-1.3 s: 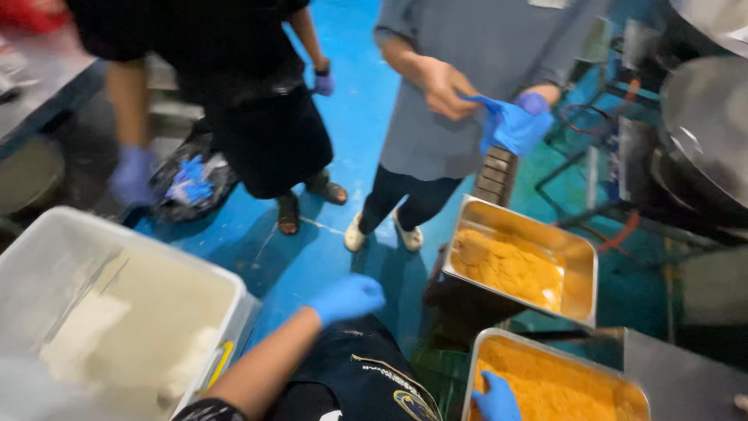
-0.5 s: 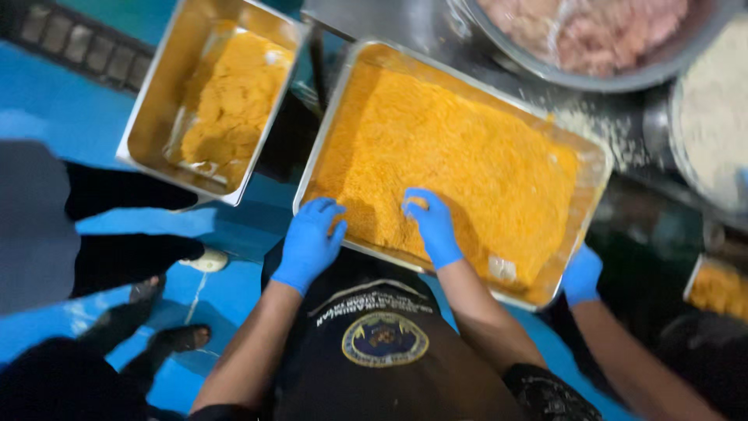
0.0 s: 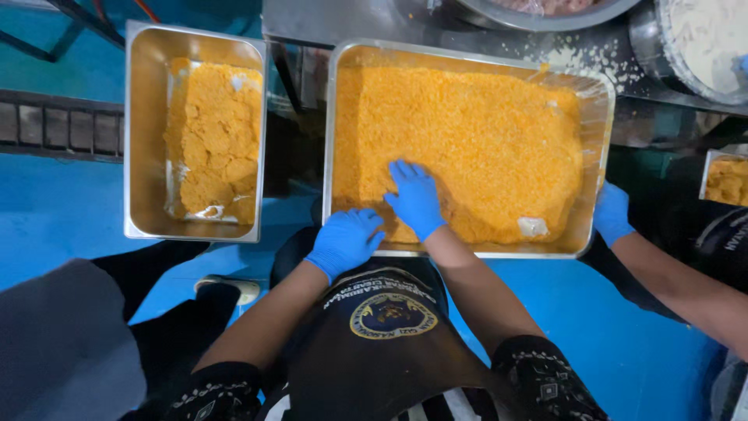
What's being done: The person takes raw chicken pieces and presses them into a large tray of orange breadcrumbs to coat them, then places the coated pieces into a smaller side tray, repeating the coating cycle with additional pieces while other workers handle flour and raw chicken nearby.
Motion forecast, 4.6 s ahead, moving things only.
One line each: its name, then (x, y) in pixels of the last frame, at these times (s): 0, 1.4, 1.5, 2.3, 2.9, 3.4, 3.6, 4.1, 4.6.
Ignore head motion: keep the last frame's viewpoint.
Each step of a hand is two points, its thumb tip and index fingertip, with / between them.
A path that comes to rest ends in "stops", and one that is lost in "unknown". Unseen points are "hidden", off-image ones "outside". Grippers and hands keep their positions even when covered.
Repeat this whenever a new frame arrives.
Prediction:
breaded chicken piece: hidden hidden hidden hidden hidden (404, 104) (391, 113) (385, 114) (381, 129)
left hand: (381, 236)/(375, 228) (379, 233)/(372, 228) (376, 232)/(370, 221) (370, 230)/(377, 204) (374, 229)/(379, 210) (383, 223)/(382, 211) (382, 222)/(380, 213) (381, 224)/(379, 217) (380, 230)/(377, 223)
right hand: (389, 195)/(392, 166) (349, 169)/(352, 137) (378, 206)/(378, 169) (470, 151)/(460, 143) (426, 111)/(461, 77) (403, 103)/(433, 86) (392, 99)/(402, 92) (383, 115)/(393, 106) (395, 176)/(408, 149)

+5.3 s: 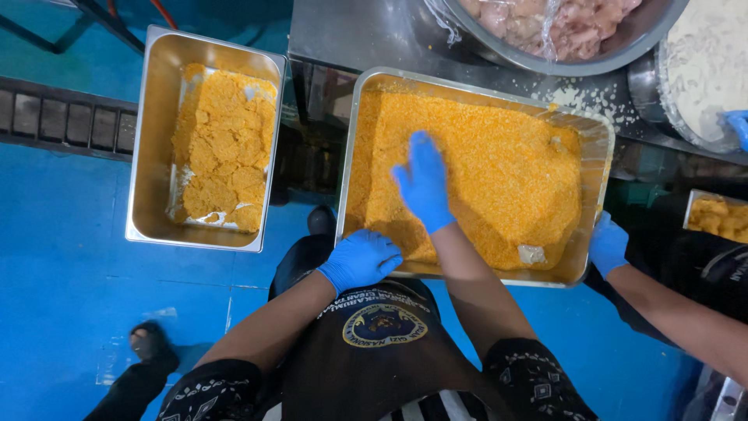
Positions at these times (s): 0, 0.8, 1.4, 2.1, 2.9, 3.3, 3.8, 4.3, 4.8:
breaded chicken piece: (399, 164) (397, 167) (402, 170) (338, 130) (232, 119) stops
breaded chicken piece: hidden hidden hidden hidden hidden hidden (420, 179) (414, 165) (414, 165)
right hand: (396, 169)/(419, 136) (362, 189)/(378, 147) (405, 172)/(414, 156) (360, 136)/(356, 121) (437, 208)/(437, 194) (449, 173)/(491, 153) (423, 183)/(432, 173) (422, 218)/(440, 187) (424, 184)/(438, 162)

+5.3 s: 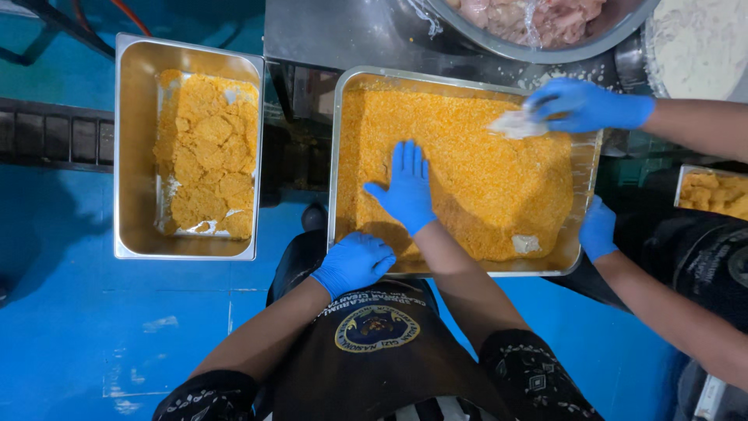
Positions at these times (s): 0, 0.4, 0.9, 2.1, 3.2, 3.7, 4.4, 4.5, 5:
breaded chicken piece: (406, 167) (405, 170) (405, 174) (215, 132) stops
battered chicken fillet: (517, 124) (517, 124) (517, 124) (517, 124) (517, 124) (517, 124) (507, 126) (506, 126) (502, 127)
right hand: (365, 191)/(394, 149) (400, 198)/(407, 171) (424, 177)/(432, 155) (312, 172)/(319, 146) (488, 154)/(480, 145) (416, 176)/(419, 165) (503, 133)/(476, 130) (508, 133)/(490, 130) (477, 131)/(498, 112)

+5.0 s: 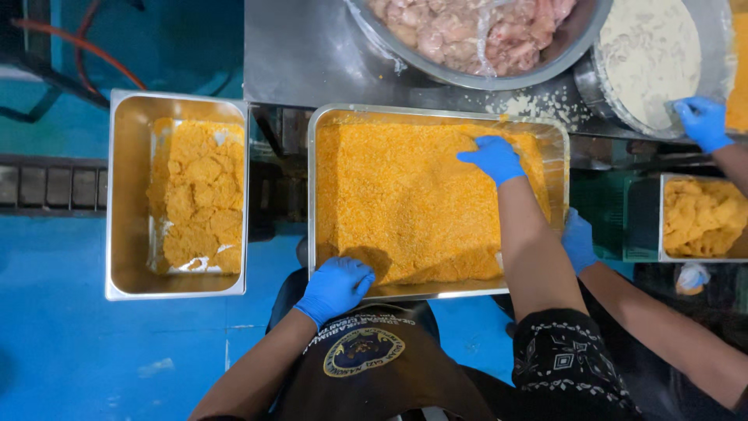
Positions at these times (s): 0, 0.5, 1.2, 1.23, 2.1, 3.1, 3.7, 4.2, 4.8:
battered chicken fillet: (472, 150) (463, 147) (377, 184) (377, 184) (383, 179) (383, 199) (383, 199) (384, 202) (385, 206)
right hand: (451, 155)/(471, 135) (455, 157)/(464, 144) (403, 214)/(402, 200) (402, 208)/(403, 194) (355, 207)/(367, 160) (402, 199)/(410, 184) (388, 233)/(401, 211) (376, 212)/(391, 182) (376, 203)/(390, 185)

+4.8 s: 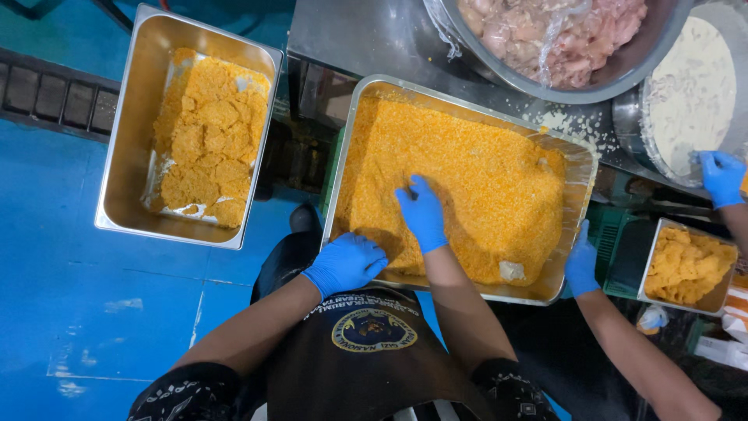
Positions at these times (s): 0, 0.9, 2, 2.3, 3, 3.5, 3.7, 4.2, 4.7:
battered chicken fillet: (401, 193) (216, 117) stops
small battered chicken piece: (512, 271) (512, 271) (512, 271) (509, 269) (458, 264) (453, 255) (438, 256) (447, 228) (419, 195)
left hand: (383, 266)/(374, 263) (383, 263)/(375, 262) (362, 270)/(362, 266) (364, 270)/(365, 266) (363, 268)/(365, 263) (364, 267)/(366, 262) (369, 267)/(370, 263) (373, 268)/(369, 266) (377, 268)/(372, 266)
right hand: (396, 188)/(412, 173) (430, 198)/(441, 163) (396, 239)/(406, 226) (507, 249)/(497, 261) (436, 259)/(443, 250) (439, 257)/(460, 236) (421, 265)/(439, 245) (439, 237)/(446, 220) (424, 227)/(423, 217)

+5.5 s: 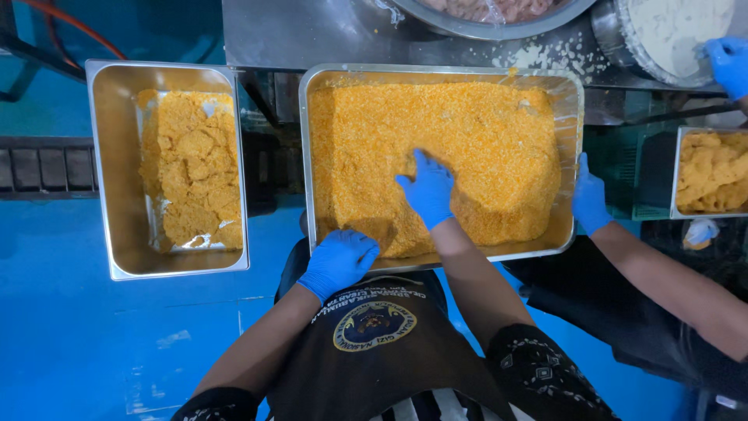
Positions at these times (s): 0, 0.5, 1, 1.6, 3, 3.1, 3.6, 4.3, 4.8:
small battered chicken piece: (416, 170) (407, 175) (394, 172) (412, 177) (195, 146) stops
right hand: (398, 179)/(417, 151) (417, 198)/(421, 176) (409, 162)/(409, 148) (396, 170)/(417, 148) (366, 201)/(373, 164) (384, 220)/(394, 183) (459, 187)/(440, 177) (470, 92)/(440, 87) (417, 172)/(427, 152)

